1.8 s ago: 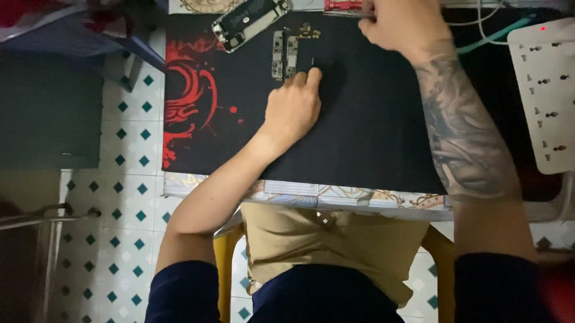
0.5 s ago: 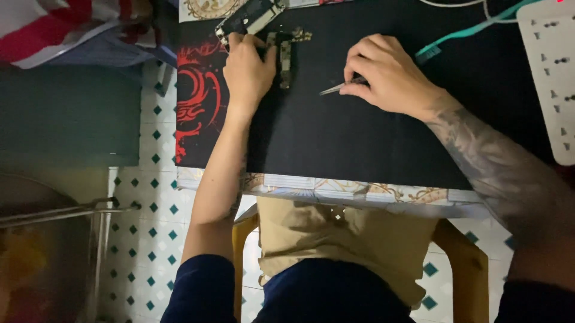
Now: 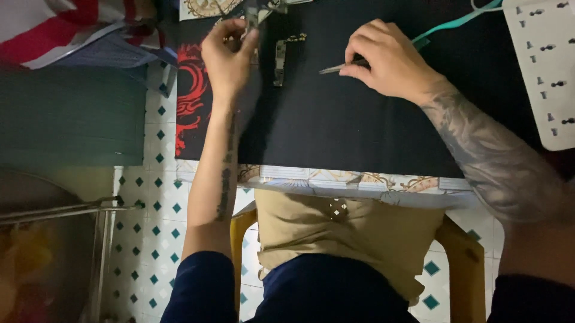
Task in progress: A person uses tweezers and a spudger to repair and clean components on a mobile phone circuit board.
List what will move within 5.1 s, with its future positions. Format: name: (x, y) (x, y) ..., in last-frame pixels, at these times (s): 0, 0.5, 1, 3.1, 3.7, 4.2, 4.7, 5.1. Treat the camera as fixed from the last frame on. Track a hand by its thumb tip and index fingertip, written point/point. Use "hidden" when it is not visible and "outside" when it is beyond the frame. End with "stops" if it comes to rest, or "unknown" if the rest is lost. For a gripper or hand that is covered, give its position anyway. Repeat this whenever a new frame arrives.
L-shaped phone circuit board: (252, 27) (314, 88) (334, 110) (334, 110) (334, 110) (334, 110) (334, 110) (336, 106)
silver metal tweezers: (343, 67) (346, 72) (349, 77) hidden hidden (373, 59) (362, 65) (362, 68)
thin black spudger: hidden hidden hidden hidden hidden (306, 51) (292, 48) (297, 52)
left hand: (258, 36)/(251, 31) (308, 97)/(306, 81) (301, 67)/(304, 55) (314, 160)/(320, 164) (280, 72)/(283, 55) (320, 49)/(318, 47) (299, 45)/(309, 45) (304, 48)/(316, 53)

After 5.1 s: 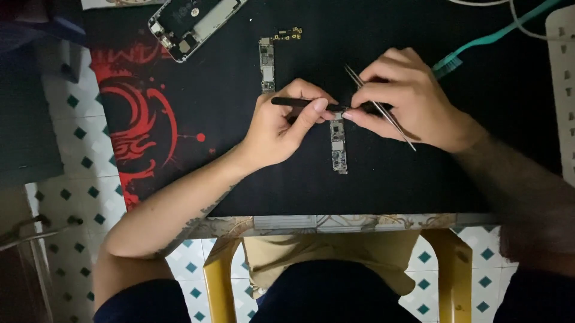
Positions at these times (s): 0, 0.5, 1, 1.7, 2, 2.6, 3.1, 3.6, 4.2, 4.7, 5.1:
silver metal tweezers: (381, 108) (382, 113) (397, 116) (414, 110) (413, 110) (409, 115) (408, 120) (410, 121) (407, 117) stops
thin black spudger: (307, 104) (302, 115) (295, 114) (300, 123) stops
left hand: (323, 104)/(332, 103) (335, 118)/(330, 116) (328, 118)/(324, 119) (331, 128)/(329, 131) (326, 133)/(328, 135) (328, 129)/(330, 134) (330, 124)/(330, 128) (331, 129)/(334, 131) (329, 131)/(333, 134) (331, 130)/(334, 135) (329, 126)/(332, 131)
right hand: (346, 113)/(357, 104) (348, 115)/(354, 106) (355, 101)/(360, 94) (362, 92)/(358, 102) (362, 96)/(357, 112) (350, 120)/(356, 111) (348, 124)/(356, 116) (360, 133)/(366, 128) (356, 131)/(363, 125) stops

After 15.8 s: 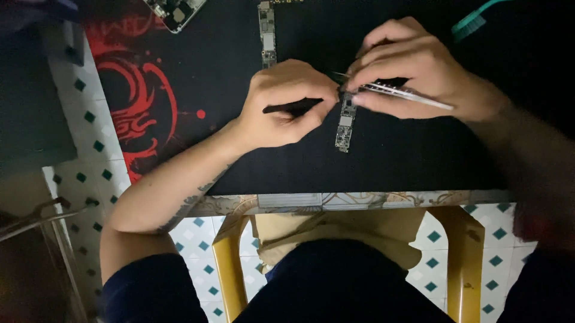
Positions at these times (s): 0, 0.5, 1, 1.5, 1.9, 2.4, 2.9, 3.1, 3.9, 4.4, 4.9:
L-shaped phone circuit board: (346, 119) (337, 106) (340, 104) (355, 95) stops
silver metal tweezers: (395, 92) (402, 105) (411, 95) (443, 81) stops
thin black spudger: (295, 106) (289, 103) (300, 99) (306, 110) (311, 106) (311, 107) (311, 108) (313, 108) (308, 108) stops
left hand: (334, 100)/(336, 108) (328, 93)/(330, 96) (333, 93)/(340, 88) (344, 108)/(346, 105) stops
right hand: (359, 97)/(355, 85) (349, 114)/(358, 93) (353, 91)/(364, 86) (374, 106)/(389, 95) (374, 104)/(388, 95) (373, 107)/(385, 98) (370, 103)/(384, 96) (371, 104)/(386, 95) (369, 100)/(381, 93) (368, 105)/(382, 97) (369, 106)/(387, 98)

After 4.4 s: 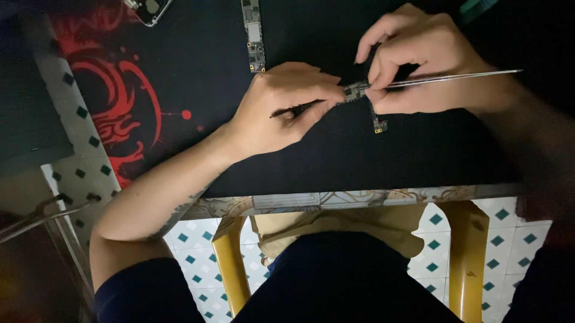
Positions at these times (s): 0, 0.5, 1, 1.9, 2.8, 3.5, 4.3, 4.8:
left hand: (337, 104)/(344, 101) (340, 104)/(345, 101) (338, 104)/(343, 104) (337, 104)/(345, 106) (339, 104)/(345, 107) (337, 106)/(345, 108) (332, 103)/(338, 103) (333, 104)/(337, 110)
right hand: (366, 99)/(381, 91) (368, 100)/(387, 92) (372, 101)/(383, 96) (370, 101)/(384, 96) (373, 105)/(384, 98) (371, 106)/(384, 96) (365, 105)/(375, 96) (363, 109)/(379, 103)

